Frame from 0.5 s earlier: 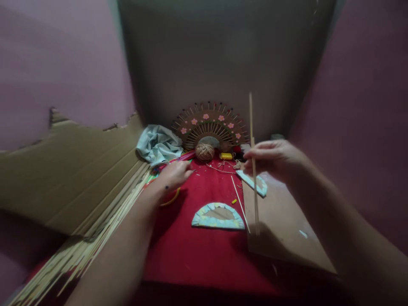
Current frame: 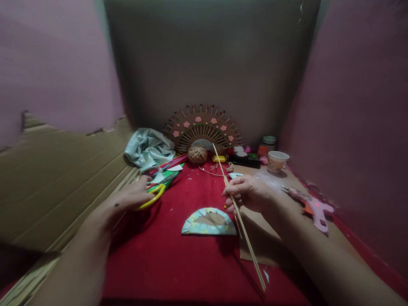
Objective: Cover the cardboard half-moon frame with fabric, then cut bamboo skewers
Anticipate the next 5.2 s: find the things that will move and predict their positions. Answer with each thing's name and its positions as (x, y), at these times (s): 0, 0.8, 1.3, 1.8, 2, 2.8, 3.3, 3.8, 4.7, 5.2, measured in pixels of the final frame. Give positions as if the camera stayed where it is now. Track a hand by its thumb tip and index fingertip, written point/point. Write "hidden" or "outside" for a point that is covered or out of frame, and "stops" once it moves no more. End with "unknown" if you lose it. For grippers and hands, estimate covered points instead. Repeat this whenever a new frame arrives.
scissors with red and yellow handles: (157, 186) (195, 201) (199, 204) (197, 207) (196, 208) (182, 199) (180, 200) (187, 203) (189, 206) (187, 207)
short bamboo skewer: (240, 219) (242, 222) (242, 222) (240, 225) (240, 226) (241, 227) (236, 199) (236, 201) (234, 205) (234, 205)
bamboo skewer: (235, 204) (237, 208) (237, 212) (236, 216) (236, 217) (227, 199) (225, 198) (221, 191) stops
left hand: (156, 196)/(153, 182) (192, 208)/(203, 196) (197, 213)/(208, 199) (200, 215)/(211, 207) (200, 218)/(209, 210) (180, 210)/(189, 208) (177, 213)/(189, 207) (182, 212)/(192, 209) (187, 215)/(198, 209) (189, 215)/(204, 198)
right hand: (227, 192)/(227, 194) (233, 200)/(229, 204) (233, 207)/(229, 212) (231, 212)/(227, 217) (231, 211)/(226, 217) (227, 183)/(224, 184) (224, 170)/(226, 175) (215, 191)/(212, 196) (215, 190)/(213, 196) (222, 195)/(216, 197)

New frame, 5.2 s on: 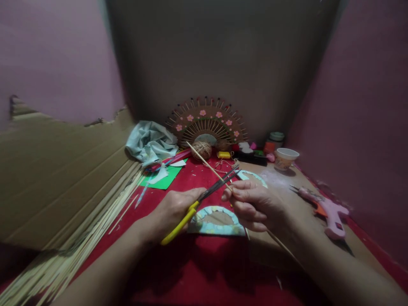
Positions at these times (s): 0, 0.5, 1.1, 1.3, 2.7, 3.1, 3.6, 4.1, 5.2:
scissors with red and yellow handles: (194, 207) (189, 190) (168, 188) stops
bamboo skewer: (231, 190) (244, 186) (240, 213) (234, 213) (261, 209) (258, 214) (260, 210) (254, 206) (233, 168)
bamboo skewer: hidden hidden hidden hidden hidden hidden (109, 213) (156, 188) (249, 134)
bamboo skewer: hidden hidden hidden hidden hidden hidden (111, 216) (161, 192) (200, 177)
left hand: (195, 214)/(211, 196) (191, 196)/(198, 185) (204, 187)/(208, 176) (204, 190)/(201, 186) (127, 262)/(130, 263) (119, 216)/(117, 218) (86, 236)/(78, 253) (150, 245)/(144, 253) (217, 183)/(217, 179)
right hand: (233, 194)/(227, 197) (232, 179)/(228, 181) (220, 197)/(213, 201) (215, 200)/(209, 205) (243, 173)/(242, 174) (239, 176)/(240, 179) (245, 172)/(245, 173) (248, 168)/(246, 169) (236, 150)/(237, 149)

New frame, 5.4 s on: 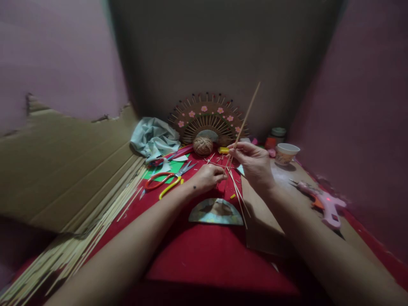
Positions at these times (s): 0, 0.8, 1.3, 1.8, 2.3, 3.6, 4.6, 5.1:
scissors with red and yellow handles: (171, 178) (171, 178) (171, 178) (171, 178) (171, 178) (187, 178) (206, 193) (207, 196)
bamboo skewer: (229, 160) (229, 159) (229, 160) (230, 157) (229, 157) (256, 201) (256, 209) (255, 211)
bamboo skewer: (242, 128) (236, 123) (236, 126) (235, 132) (233, 134) (251, 190) (250, 198) (249, 203)
left hand: (226, 178)/(224, 183) (226, 181)/(226, 186) (224, 183)/(225, 187) (223, 183)/(224, 187) (223, 183)/(225, 187) (184, 187)/(192, 172) (201, 205)/(217, 186) (205, 211)/(220, 193)
right hand: (229, 149)/(230, 148) (226, 154)/(225, 149) (227, 152)/(226, 154) (230, 146)/(226, 146) (228, 144)/(225, 147) (244, 175)/(242, 178) (242, 188)/(237, 192) (241, 191)/(237, 197)

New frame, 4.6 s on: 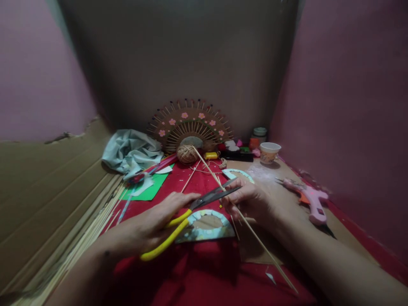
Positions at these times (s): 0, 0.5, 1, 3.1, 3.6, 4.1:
scissors with red and yellow handles: (187, 214) (188, 218) (185, 223) (183, 212) stops
bamboo skewer: (245, 221) (244, 223) (242, 225) (225, 213) stops
bamboo skewer: (237, 209) (237, 215) (236, 218) (219, 193) stops
left hand: (186, 225)/(203, 200) (190, 232)/(206, 207) (191, 230)/(202, 221) (181, 224)/(196, 208) (189, 217)/(200, 203) (180, 225)/(189, 215)
right hand: (228, 199)/(224, 203) (227, 203)/(224, 209) (224, 206)/(221, 213) (211, 194)/(216, 200) (220, 194)/(212, 200) (216, 192)/(211, 197)

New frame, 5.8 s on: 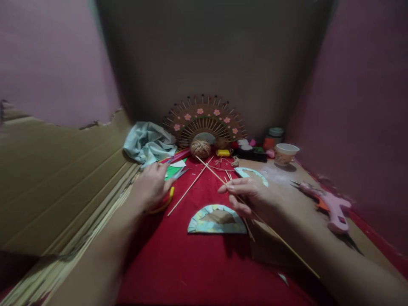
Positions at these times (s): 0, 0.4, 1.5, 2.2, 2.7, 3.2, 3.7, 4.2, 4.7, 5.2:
bamboo skewer: (245, 203) (243, 216) (233, 232) (260, 208) (261, 207) (249, 176) (235, 161) (227, 163) stops
bamboo skewer: (191, 186) (191, 186) (191, 186) (191, 186) (195, 180) (209, 129) (239, 128) (227, 128) (230, 130) (231, 131)
left hand: (176, 180)/(173, 168) (211, 190)/(212, 186) (209, 186)/(209, 192) unknown
right hand: (228, 189)/(221, 193) (217, 200)/(214, 205) (212, 195)/(209, 201) (241, 171)/(237, 170) (245, 168)/(242, 167) (268, 142)/(265, 145) (235, 147)/(232, 145) (224, 155)/(222, 152) (226, 158)/(225, 161) (227, 158)/(227, 162)

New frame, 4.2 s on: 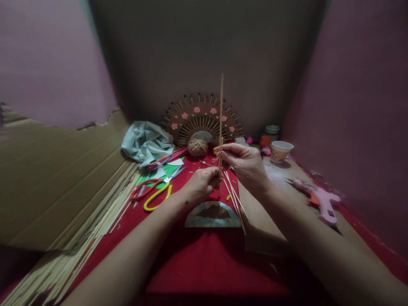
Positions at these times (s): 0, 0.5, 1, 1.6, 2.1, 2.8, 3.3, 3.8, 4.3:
scissors with red and yellow handles: (160, 187) (160, 187) (160, 187) (160, 187) (160, 187) (163, 188) (181, 198) (182, 201) (189, 208)
bamboo skewer: (221, 162) (221, 163) (222, 163) (222, 164) (245, 193) (244, 211) (251, 211) (248, 214) (243, 221)
bamboo skewer: (221, 128) (223, 129) (225, 130) (224, 132) (243, 171) (241, 202) (248, 201) (244, 205) (238, 212)
left hand: (221, 180)/(221, 184) (221, 182)/(220, 186) (220, 183)/(220, 185) (220, 183)/(221, 184) (185, 178)/(183, 177) (156, 197)/(155, 188) (184, 201)/(192, 185) (187, 205)/(197, 190) (193, 213)/(204, 197)
right hand: (217, 154)/(215, 151) (219, 157)/(218, 159) (221, 157)/(221, 161) (218, 155)/(217, 157) (237, 153)/(239, 156) (231, 190)/(234, 190) (240, 190)/(239, 192) (237, 193)/(237, 196) (233, 207)/(229, 212)

